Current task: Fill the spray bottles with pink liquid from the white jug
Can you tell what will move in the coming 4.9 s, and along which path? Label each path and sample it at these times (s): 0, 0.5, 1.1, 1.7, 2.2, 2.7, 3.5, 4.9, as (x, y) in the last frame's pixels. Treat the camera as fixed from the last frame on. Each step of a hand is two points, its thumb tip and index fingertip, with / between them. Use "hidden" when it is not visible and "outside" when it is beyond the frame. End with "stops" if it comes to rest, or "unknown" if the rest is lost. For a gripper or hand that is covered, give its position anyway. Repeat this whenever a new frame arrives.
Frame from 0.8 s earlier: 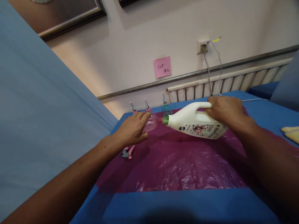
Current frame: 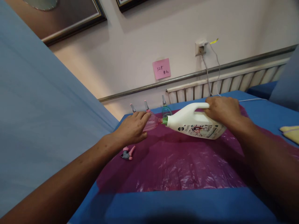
clear pink spray bottle: (150, 123) (150, 122) (150, 121) (151, 121) (151, 121) (151, 120) (153, 120) (156, 119)
left hand: (144, 132)/(152, 115) (143, 131)/(153, 114) (143, 129)/(153, 114) (142, 128)/(153, 114) (142, 127)/(153, 114) (141, 126)/(151, 114) (142, 124)/(153, 113) (150, 115)/(162, 112)

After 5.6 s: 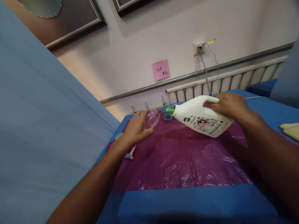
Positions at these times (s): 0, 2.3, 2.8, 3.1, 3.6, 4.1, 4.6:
white jug with green spout: (202, 116) (179, 131) stops
clear pink spray bottle: (152, 118) (170, 136) stops
pink and grey spray head: (130, 154) (115, 126) (148, 107) (153, 121) (158, 127) stops
left hand: (151, 128)/(151, 111) (174, 142)/(166, 130) (172, 143)/(164, 129) (172, 142)/(164, 129) (171, 143)/(164, 129) (171, 142)/(163, 128) (171, 142)/(163, 127)
right hand: (207, 102)/(214, 104) (126, 125)/(122, 121) (147, 111)/(152, 106) (153, 125)/(159, 120) (158, 131)/(162, 127) (160, 130)/(164, 127) (161, 129)/(164, 128)

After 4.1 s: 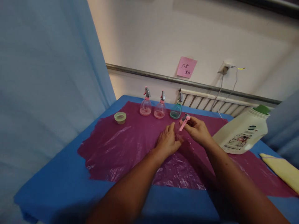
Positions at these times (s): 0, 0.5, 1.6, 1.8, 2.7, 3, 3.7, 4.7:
pink and grey spray head: (185, 120) (185, 120) (185, 120) (183, 119) (184, 115) (184, 114) (186, 114) (188, 114)
left hand: (180, 139)/(174, 123) (180, 139)/(174, 123) (181, 139)/(180, 116) (182, 139)/(176, 117) (181, 137)/(181, 117) (181, 137)/(182, 118) (181, 137)/(183, 116) (183, 136)/(184, 116)
right hand: (180, 124)/(181, 122) (180, 124)/(181, 123) (183, 122)/(185, 114) (182, 122)/(185, 113) (179, 121)/(182, 121) (180, 120)/(183, 121) (184, 120)/(183, 114) (187, 119)/(183, 116)

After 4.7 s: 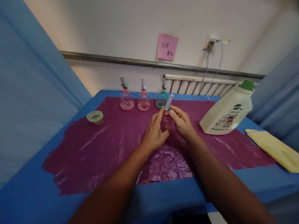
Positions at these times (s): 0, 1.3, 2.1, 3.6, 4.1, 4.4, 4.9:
clear pink spray bottle: (166, 123) (169, 122) (165, 124) (180, 100) stops
pink and grey spray head: (169, 105) (173, 108) (172, 108) (183, 88) stops
clear teal spray bottle: (162, 100) (162, 100) (162, 100) (162, 100) (159, 102) (160, 101) (171, 122)
pale green and grey spray head: (164, 84) (164, 84) (164, 84) (164, 84) (163, 86) (165, 85) (180, 100)
left hand: (168, 129)/(166, 108) (169, 130)/(162, 114) (167, 129)/(159, 121) (160, 130)/(158, 120) (154, 127)/(158, 120) (154, 127)/(157, 119) (171, 131)/(164, 114)
right hand: (168, 111)/(165, 108) (165, 115)/(169, 112) (160, 115)/(168, 114) (182, 95)/(187, 90) (160, 93)/(163, 89) (160, 90)/(163, 90) (170, 110)/(176, 108)

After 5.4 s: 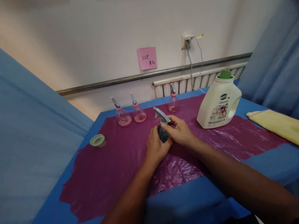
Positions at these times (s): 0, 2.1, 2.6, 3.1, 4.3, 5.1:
white jug with green spout: (219, 103) (219, 103) (219, 103) (219, 103) (220, 101) (202, 103)
pale green and grey spray head: (162, 116) (126, 141) (115, 173) (113, 169) stops
right hand: (161, 126)/(161, 120) (133, 140)/(126, 133) (117, 165)/(107, 170) (166, 118)/(161, 108) (228, 101)/(226, 101) (213, 94)/(211, 93)

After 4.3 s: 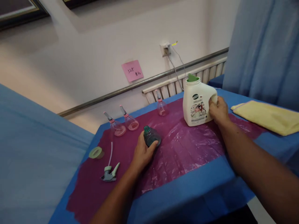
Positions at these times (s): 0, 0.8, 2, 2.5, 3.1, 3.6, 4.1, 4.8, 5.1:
white jug with green spout: (199, 103) (178, 108) (175, 116) (174, 116) stops
clear teal spray bottle: hidden (152, 139) (133, 137) (131, 134) (131, 131) (131, 129) stops
right hand: (209, 100)/(209, 100) (190, 97)/(190, 96) (180, 101)/(183, 100) unknown

